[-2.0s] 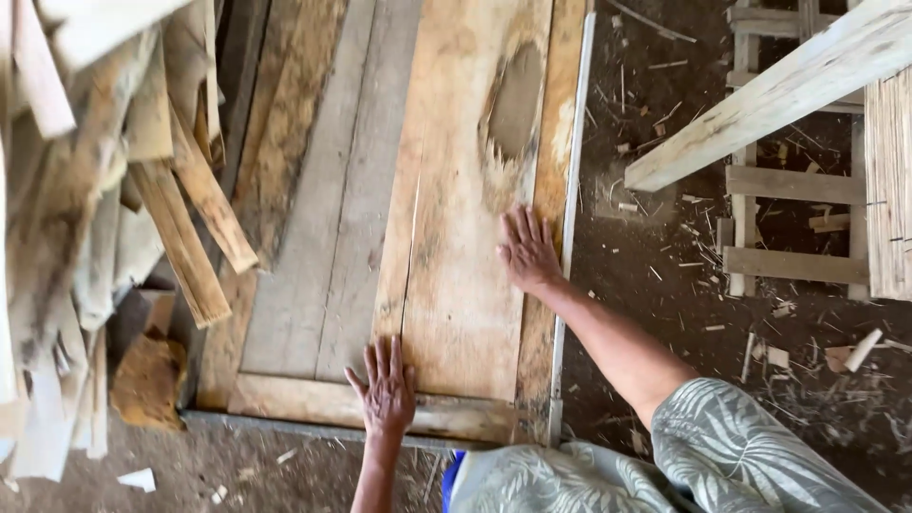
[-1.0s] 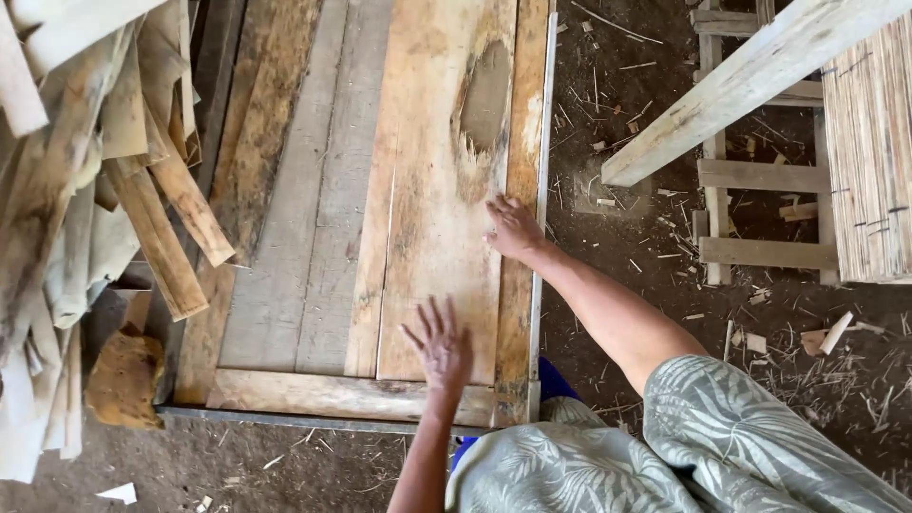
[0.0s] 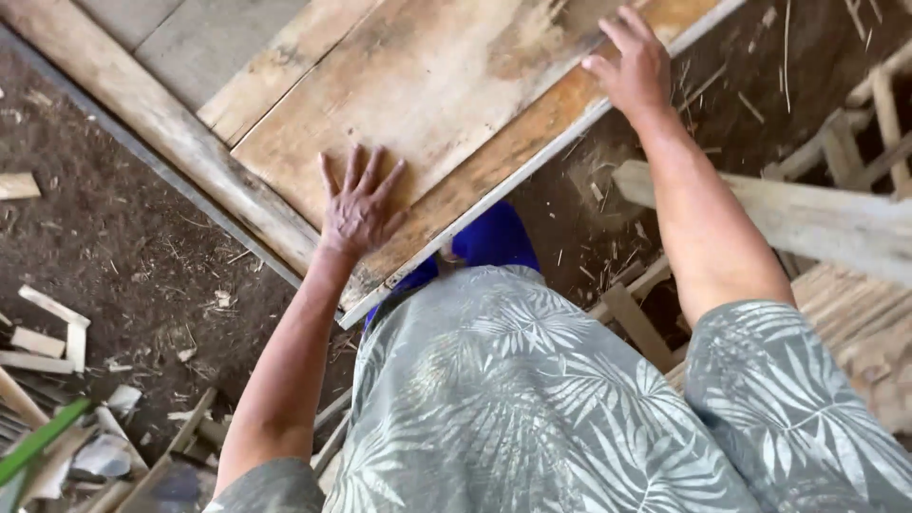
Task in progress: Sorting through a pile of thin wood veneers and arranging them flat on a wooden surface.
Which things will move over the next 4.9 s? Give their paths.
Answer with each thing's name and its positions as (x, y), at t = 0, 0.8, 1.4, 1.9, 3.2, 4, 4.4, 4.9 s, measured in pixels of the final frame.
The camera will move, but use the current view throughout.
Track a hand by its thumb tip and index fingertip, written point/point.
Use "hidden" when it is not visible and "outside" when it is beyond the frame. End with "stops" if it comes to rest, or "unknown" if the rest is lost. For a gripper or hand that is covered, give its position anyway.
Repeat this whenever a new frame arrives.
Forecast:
veneer sheet with oval hole: (456, 50) (468, 38) outside outside outside outside outside outside
left hand: (413, 203)/(403, 154) (404, 196)/(378, 168) (405, 196)/(378, 161) (502, 67)/(452, 24) (501, 73)/(446, 35) (436, 29)/(381, 16) (431, 20)/(374, 9) outside
right hand: (584, 53)/(599, 10) (585, 42)/(608, 10) (601, 32)/(612, 9) (611, 25)/(617, 2) outside outside outside outside

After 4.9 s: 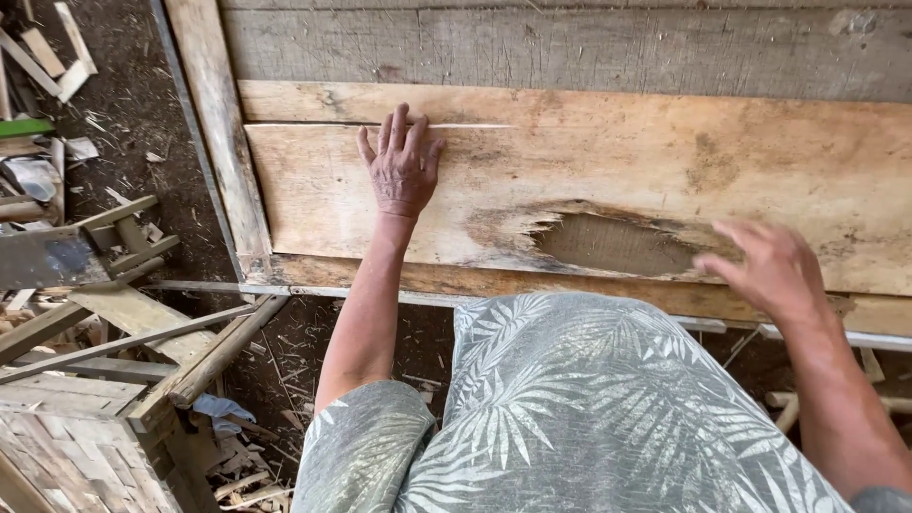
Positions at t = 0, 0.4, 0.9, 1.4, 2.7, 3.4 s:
veneer sheet with oval hole: (641, 178) (635, 180) (626, 190) (620, 181) (629, 184) (656, 179)
left hand: (438, 137)/(422, 118) (438, 137)/(423, 136) (438, 146)/(424, 150) (461, 161)/(453, 136) (462, 157)/(442, 122) (435, 274)/(432, 225)
right hand: (694, 260)/(706, 216) (504, 128)/(494, 87) (481, 144)/(480, 107) (484, 122)/(484, 109) (486, 171)/(481, 116) (741, 298)/(760, 255)

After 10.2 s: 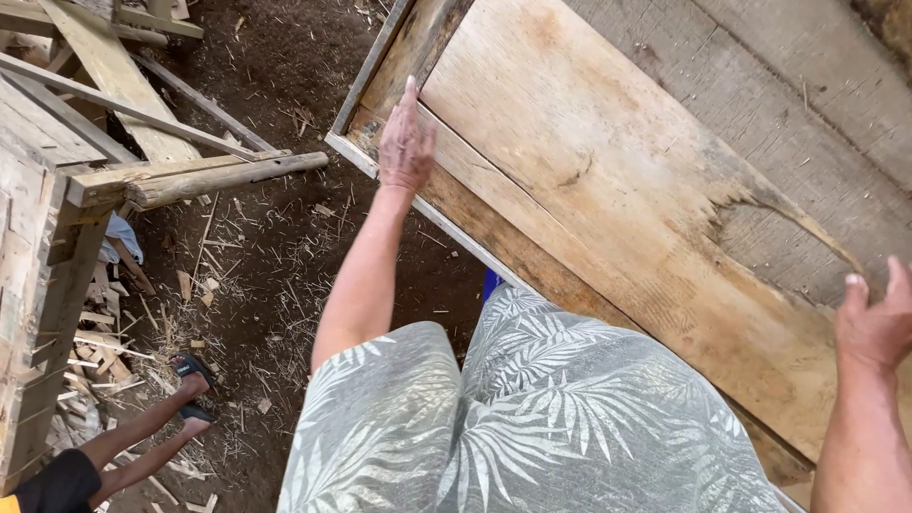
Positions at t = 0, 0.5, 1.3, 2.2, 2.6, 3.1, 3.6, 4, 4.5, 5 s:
veneer sheet with oval hole: (698, 278) (697, 271) (740, 298) (719, 293) (717, 273) (710, 282) (709, 280) (712, 285) stops
left hand: (431, 120)/(409, 83) (390, 94)/(432, 79) (508, 174)/(505, 113) (487, 161)/(487, 97) (489, 168)/(488, 95) (516, 184)/(498, 106) (512, 183)/(501, 104) (517, 180)/(498, 100) (504, 177)/(495, 103) (506, 179)/(496, 104)
right hand: (858, 278)/(893, 258) (633, 229)/(666, 169) (622, 228)/(661, 176) (730, 276)/(757, 259) (719, 260)/(735, 263) (704, 261)/(743, 246) (710, 260)/(740, 249) (709, 264)/(728, 266) (718, 268)/(738, 258) (710, 265)/(734, 263)

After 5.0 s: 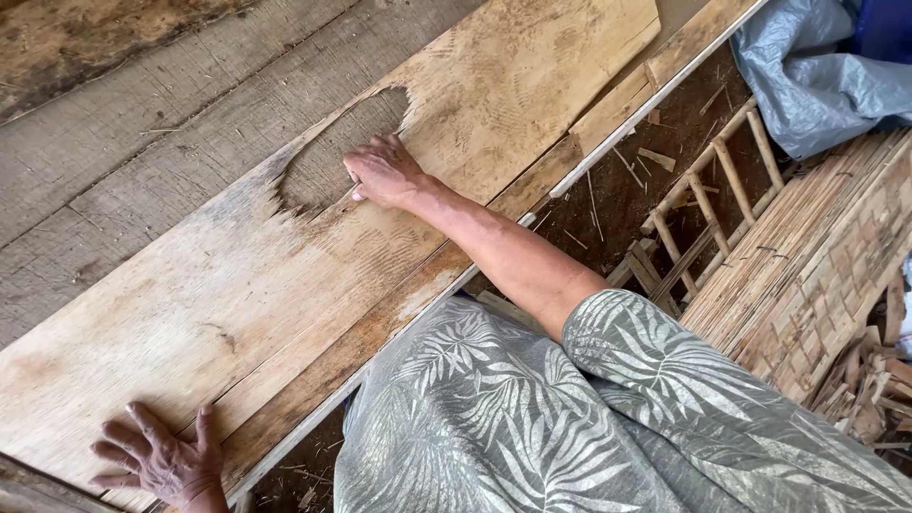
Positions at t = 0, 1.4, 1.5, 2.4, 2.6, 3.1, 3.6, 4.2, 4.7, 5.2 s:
veneer sheet with oval hole: (378, 200) (394, 181) (394, 178) (408, 177) (396, 182) (400, 173) (406, 172) (421, 155) (413, 132) (386, 162)
left hand: (210, 409)/(130, 406) (255, 319)/(177, 337) (254, 317)/(178, 337) (367, 325)/(316, 282) (363, 325)/(314, 285) (362, 325)/(318, 282) (359, 326)/(328, 285) (336, 329)/(339, 302) (204, 246)/(198, 247) (216, 187)/(216, 182)
right hand: (355, 196)/(356, 175) (397, 206)/(385, 176) (411, 211)/(398, 179) (516, 173)/(544, 156) (508, 174)/(536, 159) (522, 173)/(540, 165) (528, 158)/(533, 164) (578, 121)/(601, 105) unknown

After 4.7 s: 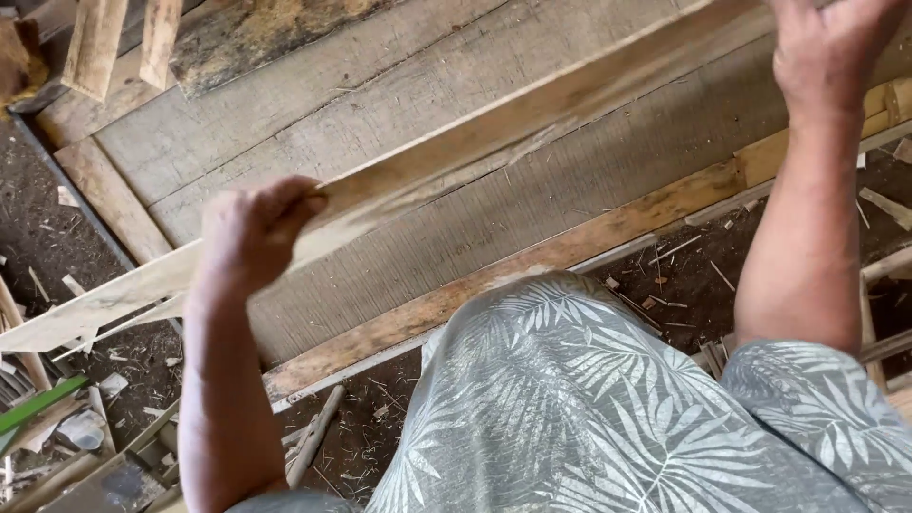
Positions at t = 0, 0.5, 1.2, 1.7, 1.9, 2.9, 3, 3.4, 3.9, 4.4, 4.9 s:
veneer sheet with oval hole: (520, 135) (507, 151) (522, 148) (529, 154) (538, 143) (503, 171) (503, 175) (509, 172) (508, 177) (518, 166) (535, 161)
left hand: (325, 198)/(322, 197) (360, 146)/(363, 142) (362, 145)/(359, 124) (362, 206)/(327, 183) (350, 279)/(319, 278) (301, 342)/(311, 346) (300, 344)/(310, 348) (301, 349)/(309, 354) (300, 347)/(308, 354) (308, 344)/(310, 352) (317, 347)/(298, 351)

